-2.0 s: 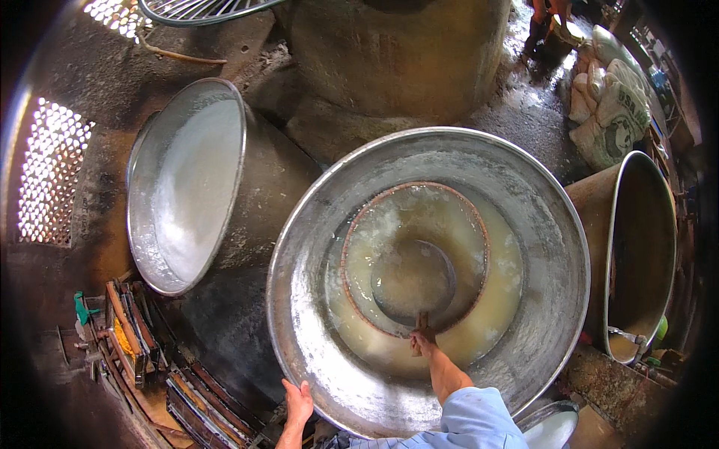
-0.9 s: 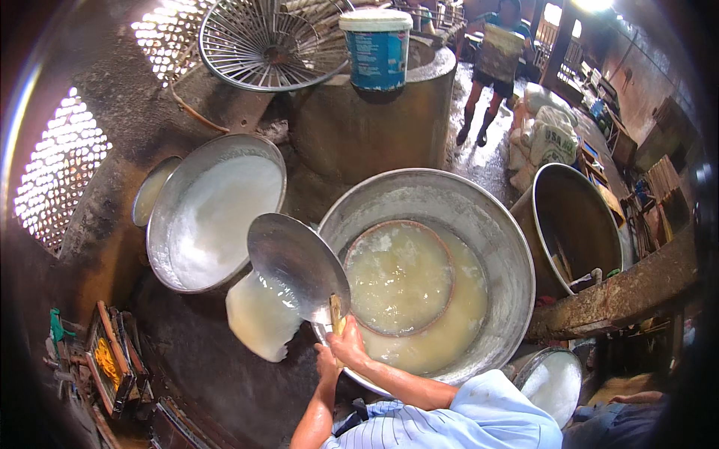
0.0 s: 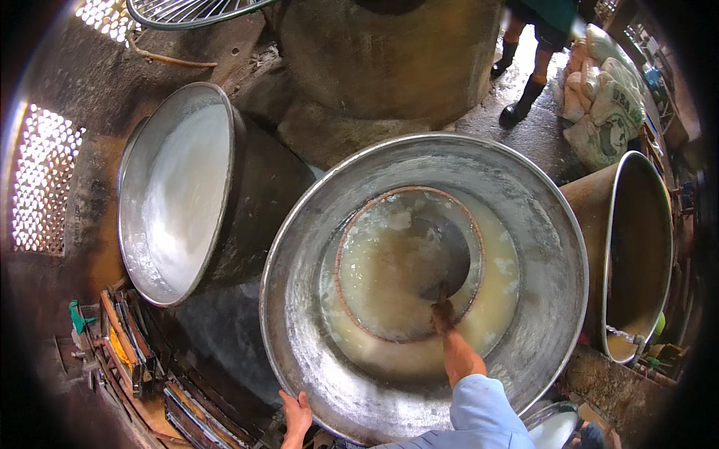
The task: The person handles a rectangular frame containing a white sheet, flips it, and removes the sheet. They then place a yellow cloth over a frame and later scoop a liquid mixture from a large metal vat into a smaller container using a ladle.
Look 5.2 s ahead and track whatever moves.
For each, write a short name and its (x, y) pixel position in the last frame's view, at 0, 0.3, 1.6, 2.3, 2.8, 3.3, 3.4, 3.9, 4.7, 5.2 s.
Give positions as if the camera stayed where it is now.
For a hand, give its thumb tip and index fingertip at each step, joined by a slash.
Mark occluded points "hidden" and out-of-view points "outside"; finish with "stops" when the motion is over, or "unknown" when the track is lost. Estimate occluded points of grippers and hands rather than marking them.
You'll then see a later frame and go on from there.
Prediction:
large metal ladle with wooden handle: (430, 263) (400, 272) (423, 259) (410, 282) (379, 280) (192, 207) (143, 180) (390, 213) (408, 288) (368, 275)
left hand: (304, 395)/(279, 389) (304, 395)/(280, 390) (304, 387)/(287, 383) (305, 395)/(279, 390) (313, 384)/(297, 380) (327, 380)/(308, 367) (327, 381)/(310, 367) (314, 381)/(298, 376) (306, 395)/(281, 390) (313, 385)/(294, 378)
right hand: (435, 304)/(440, 302) (403, 323)/(404, 323) (429, 320)/(439, 314) (411, 334)/(412, 331) (380, 342)/(382, 343) (229, 248)/(229, 251) (185, 229)/(187, 231) (389, 299)/(399, 295) (411, 340)/(413, 341) (369, 341)/(369, 341)

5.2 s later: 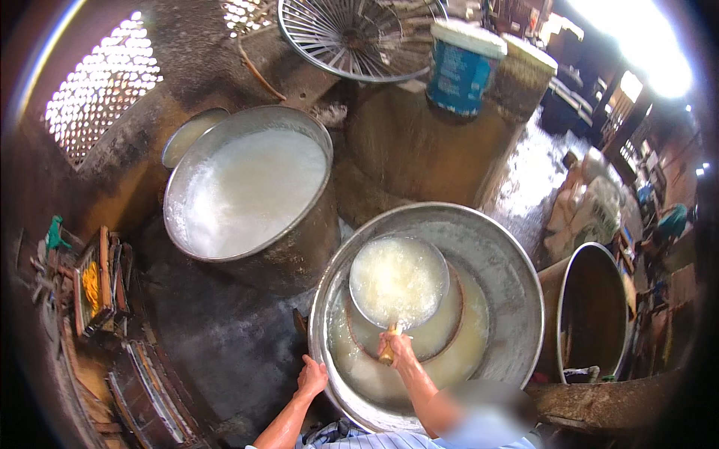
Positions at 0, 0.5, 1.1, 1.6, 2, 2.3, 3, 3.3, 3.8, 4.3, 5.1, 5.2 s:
large metal ladle with wooden handle: (399, 283) (344, 177) (423, 204) (450, 303) (400, 325) (392, 308) (360, 172) (318, 83) (456, 284) (413, 325) (395, 264) (392, 245)
left hand: (325, 365)/(306, 359) (339, 359)/(325, 352) (325, 363)/(309, 357) (315, 372)/(291, 363) (317, 373)/(293, 365) (317, 372)/(294, 363) (342, 358)/(329, 352) (334, 359)/(320, 355) (319, 368)/(300, 358) (315, 373)/(292, 365) (330, 362)/(315, 356) (336, 360)/(321, 354)
right hand: (385, 335)/(384, 335) (351, 212)/(351, 212) (409, 273)/(415, 273) (457, 340)/(463, 339) (393, 363)/(396, 365) (377, 353)/(380, 354) (361, 206)/(360, 206) (336, 161)/(344, 160) (457, 327)/(463, 327) (411, 360)/(413, 360) (387, 318)/(386, 318) (386, 295)/(386, 296)

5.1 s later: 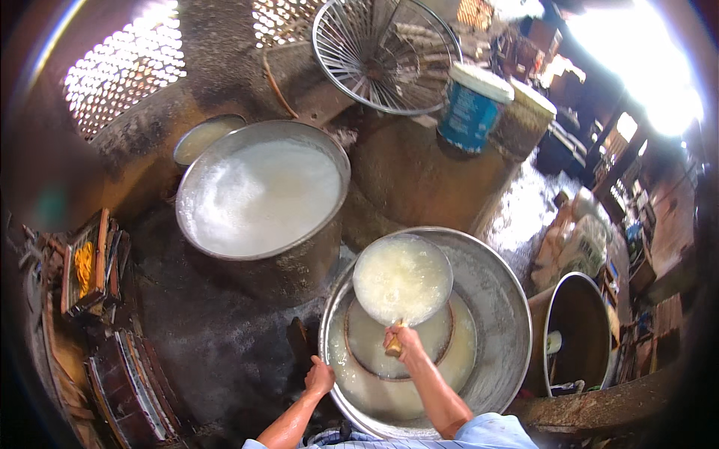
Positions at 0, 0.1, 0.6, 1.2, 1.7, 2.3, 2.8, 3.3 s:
large metal ladle with wooden handle: (402, 281) (402, 262) (355, 145) (443, 307) (407, 344) (400, 308) (368, 213) (285, 114)
left hand: (332, 368)/(318, 362) (338, 367)/(323, 360) (345, 367)/(329, 358) (320, 375)/(303, 366) (320, 376)/(296, 367) (323, 373)/(307, 368) (342, 366)/(327, 358) (344, 363)/(328, 357)
right hand: (391, 329)/(390, 329) (393, 307)/(393, 307) (367, 192)/(366, 195) (443, 347)/(447, 348) (407, 377)/(411, 376) (380, 354)/(381, 354) (375, 247)/(377, 250) (336, 175)/(350, 163)

